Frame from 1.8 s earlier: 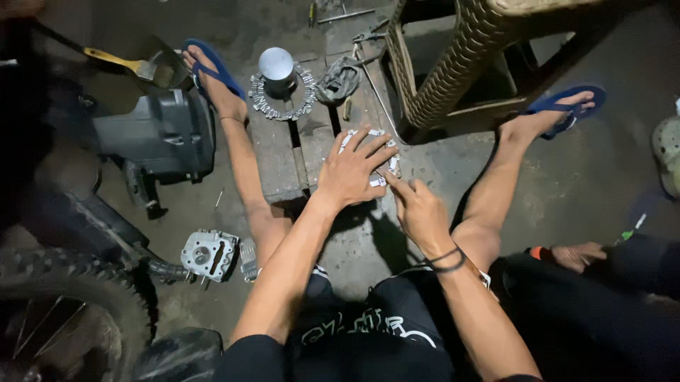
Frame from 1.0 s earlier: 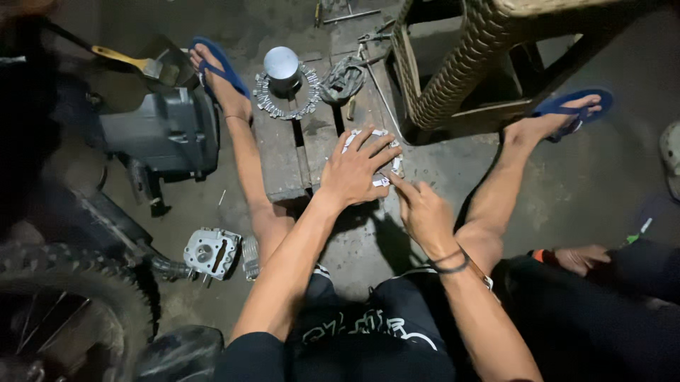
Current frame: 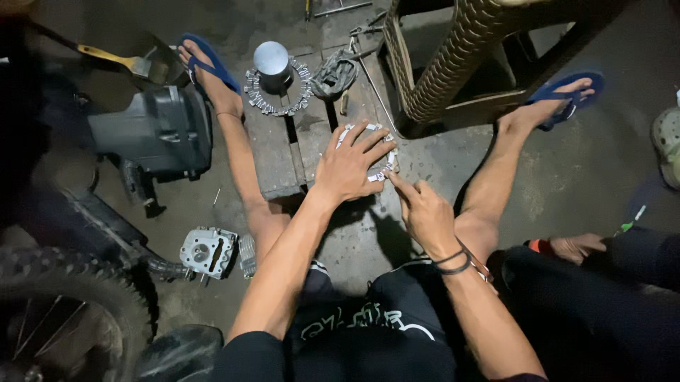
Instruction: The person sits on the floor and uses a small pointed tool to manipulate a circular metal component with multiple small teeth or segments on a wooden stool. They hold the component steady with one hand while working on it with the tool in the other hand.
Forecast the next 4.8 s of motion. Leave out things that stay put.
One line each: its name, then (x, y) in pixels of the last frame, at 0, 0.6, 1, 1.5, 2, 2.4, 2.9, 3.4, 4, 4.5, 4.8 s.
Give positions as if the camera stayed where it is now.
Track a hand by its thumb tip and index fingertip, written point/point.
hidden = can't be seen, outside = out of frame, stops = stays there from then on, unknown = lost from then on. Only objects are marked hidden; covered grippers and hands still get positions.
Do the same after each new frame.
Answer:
right hand: (401, 194)/(391, 179) (411, 190)/(399, 174) (400, 191)/(391, 179) (406, 191)/(401, 183) (400, 186)/(394, 178) (401, 190)/(394, 181) (403, 191)/(394, 181) (398, 185)/(393, 177) (407, 184)/(407, 179) (405, 179)/(409, 179) (403, 175)/(406, 175)

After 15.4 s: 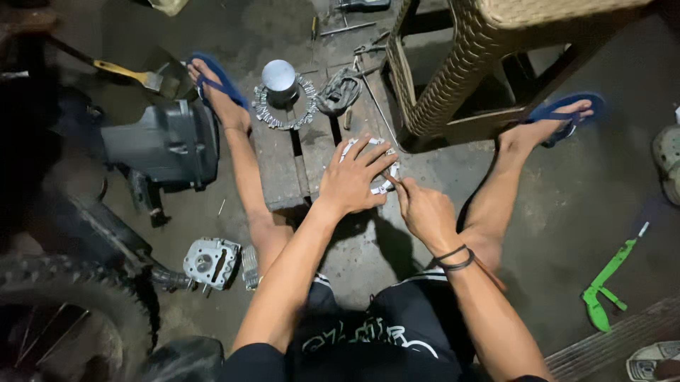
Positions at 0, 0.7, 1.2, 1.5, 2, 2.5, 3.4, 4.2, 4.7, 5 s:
toothed clutch plate ring with white segments: (368, 166) (366, 166) (356, 151) (346, 142) (349, 146) (347, 144) (361, 143) (367, 163) (366, 164) (367, 172)
long thin rusty hacksaw blade: (395, 183) (397, 194) (430, 174) (399, 168) (395, 176) (397, 186) (399, 189) (414, 183) (431, 172) (426, 194)
left hand: (380, 197)/(394, 158) (380, 198)/(392, 159) (370, 164)/(373, 130) (353, 145)/(359, 120) (356, 148)/(362, 122) (354, 144)/(360, 117) (369, 153)/(372, 124) (385, 202)/(382, 140) (374, 205)/(387, 145) (378, 211)/(377, 154)
right hand: (398, 186)/(405, 191) (400, 202)/(405, 201) (421, 173)/(425, 150) (406, 172)/(400, 165) (406, 175)/(397, 172) (407, 182)/(398, 177) (409, 189)/(399, 186) (419, 182)/(420, 183) (439, 175)/(437, 167) (431, 209)/(429, 194)

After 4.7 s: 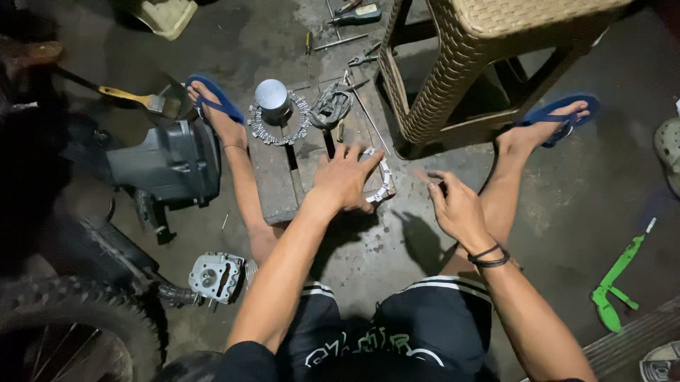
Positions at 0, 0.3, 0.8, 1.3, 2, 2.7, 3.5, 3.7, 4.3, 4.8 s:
long thin rusty hacksaw blade: (427, 179) (423, 202) (399, 204) (388, 207) (385, 205) (381, 200) (382, 200) (387, 205) (388, 204) (381, 200)
left hand: (372, 215)/(381, 155) (375, 221)/(372, 165) (381, 213)/(385, 169) stops
right hand: (434, 182)/(433, 174) (429, 217)/(426, 202) (410, 223)/(402, 207) (403, 226)/(394, 216) (395, 221)/(386, 208) (393, 221)/(383, 203) (398, 217)/(385, 203) (405, 224)/(393, 210) (397, 220)/(389, 204) (398, 222)/(382, 203)

